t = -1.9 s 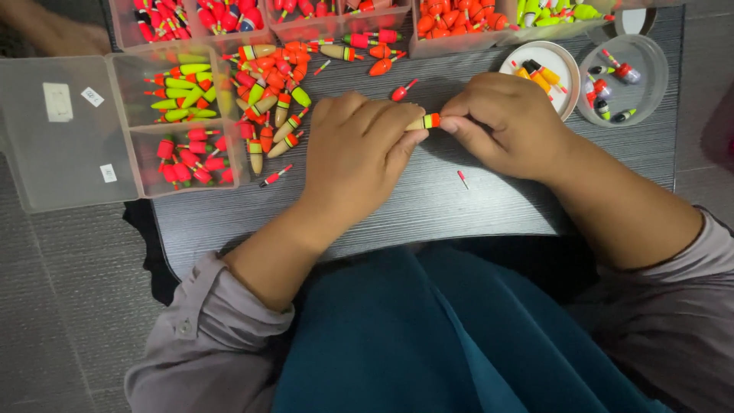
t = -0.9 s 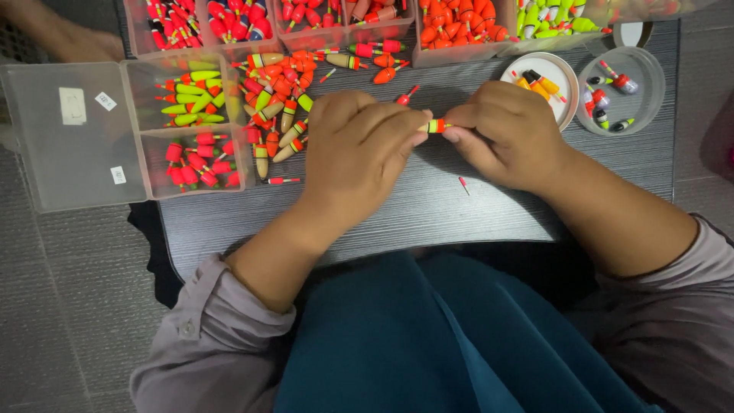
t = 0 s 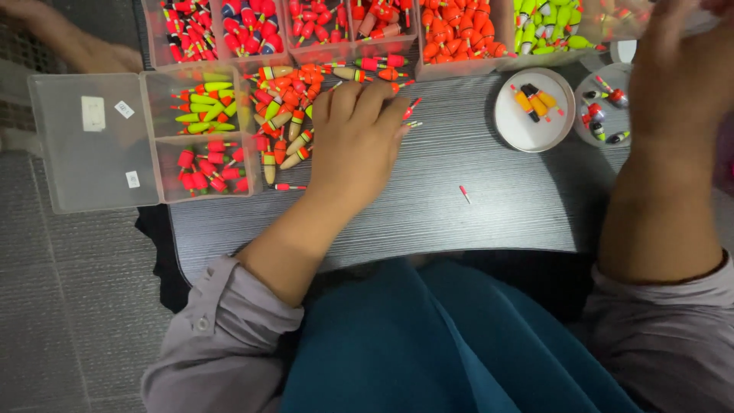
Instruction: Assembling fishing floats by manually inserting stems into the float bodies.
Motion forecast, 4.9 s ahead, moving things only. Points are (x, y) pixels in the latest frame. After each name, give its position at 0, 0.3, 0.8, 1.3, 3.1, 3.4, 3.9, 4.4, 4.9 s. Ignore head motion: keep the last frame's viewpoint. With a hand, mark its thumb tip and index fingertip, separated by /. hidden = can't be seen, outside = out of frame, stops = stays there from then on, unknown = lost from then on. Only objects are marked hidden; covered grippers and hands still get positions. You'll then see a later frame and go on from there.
small red float: (408, 111) (407, 117) (418, 126) (421, 130) hidden hidden hidden hidden hidden
tan float with orange and yellow bands: (295, 158) (295, 158) (295, 158) (295, 158) (295, 158) (288, 139) (424, 103) (423, 113) (415, 106)
left hand: (403, 128)/(406, 98) (403, 125)/(402, 108) (424, 128)/(417, 111) (423, 130)/(418, 119) (444, 229)/(459, 223) (449, 242)/(456, 241) (410, 140)/(397, 125) (414, 111)/(409, 119) (410, 103)/(408, 107)

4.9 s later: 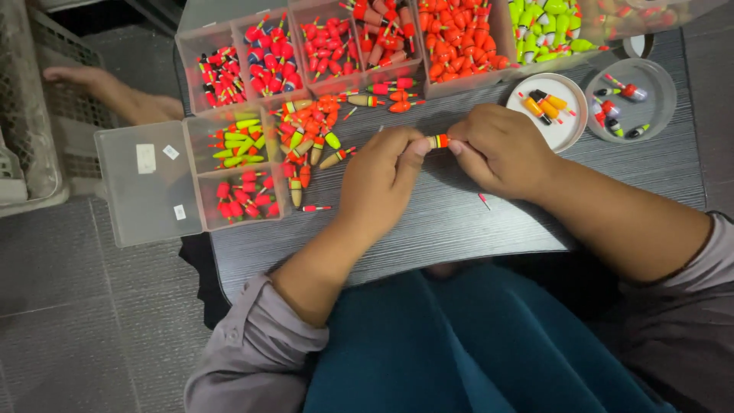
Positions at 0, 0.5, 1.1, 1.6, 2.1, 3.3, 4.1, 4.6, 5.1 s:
tan float with orange and yellow bands: (334, 158) (334, 158) (334, 158) (334, 158) hidden (436, 166) (440, 161) stops
left hand: (426, 142)/(426, 145) (430, 146)/(432, 145) (435, 151)/(434, 141) (433, 152)/(434, 136) (348, 162)/(348, 145) (446, 175)/(438, 157) (446, 172)/(440, 152) (444, 172)/(443, 150) (445, 169)/(438, 147)
right hand: (455, 145)/(448, 140) (462, 150)/(450, 143) (465, 145)/(455, 139) (465, 145)/(461, 139) outside (460, 166)/(458, 158) stops

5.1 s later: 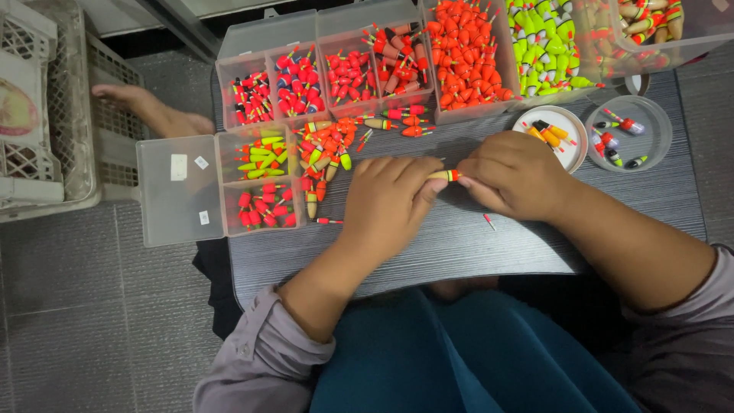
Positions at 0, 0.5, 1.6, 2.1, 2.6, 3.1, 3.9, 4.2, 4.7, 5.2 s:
tan float with orange and yellow bands: (331, 169) (331, 169) hidden (404, 165) (439, 171) (444, 173) stops
left hand: (446, 184)/(439, 163) (444, 183)/(438, 166) (317, 168)/(315, 168) (405, 175)/(400, 155) (422, 180)/(425, 174) (422, 182)/(423, 178) (424, 179)/(421, 177) (424, 178)/(424, 177) (426, 181)/(420, 182) (425, 181)/(424, 183)
right hand: (465, 178)/(460, 169) (467, 176)/(462, 168) (610, 37)/(619, 32) (467, 161)/(469, 153) (446, 170)/(441, 160) (445, 179)/(446, 158) stops

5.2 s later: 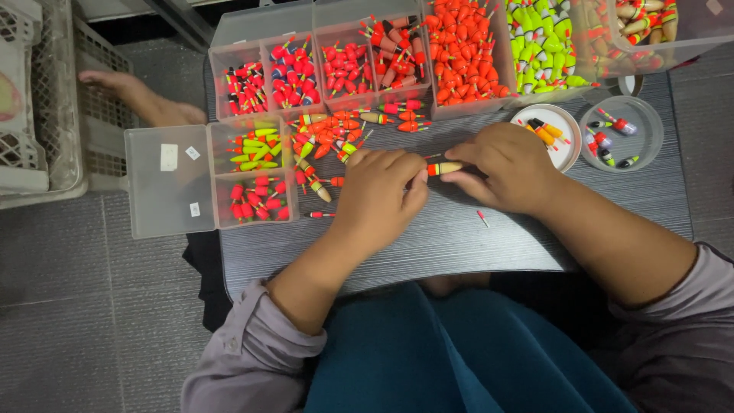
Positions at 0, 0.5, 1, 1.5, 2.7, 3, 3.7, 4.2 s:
orange oval float: (408, 126) (408, 126) (413, 135) (418, 143) (442, 161) stops
left hand: (426, 173)/(424, 176) (427, 175)/(428, 173) (414, 158)/(418, 114) (416, 148)/(420, 130) (444, 167)/(438, 150) stops
right hand: (448, 175)/(451, 154) (448, 177)/(449, 155) (656, 21)/(677, 19) (493, 130)/(496, 111) (459, 161)/(455, 160) stops

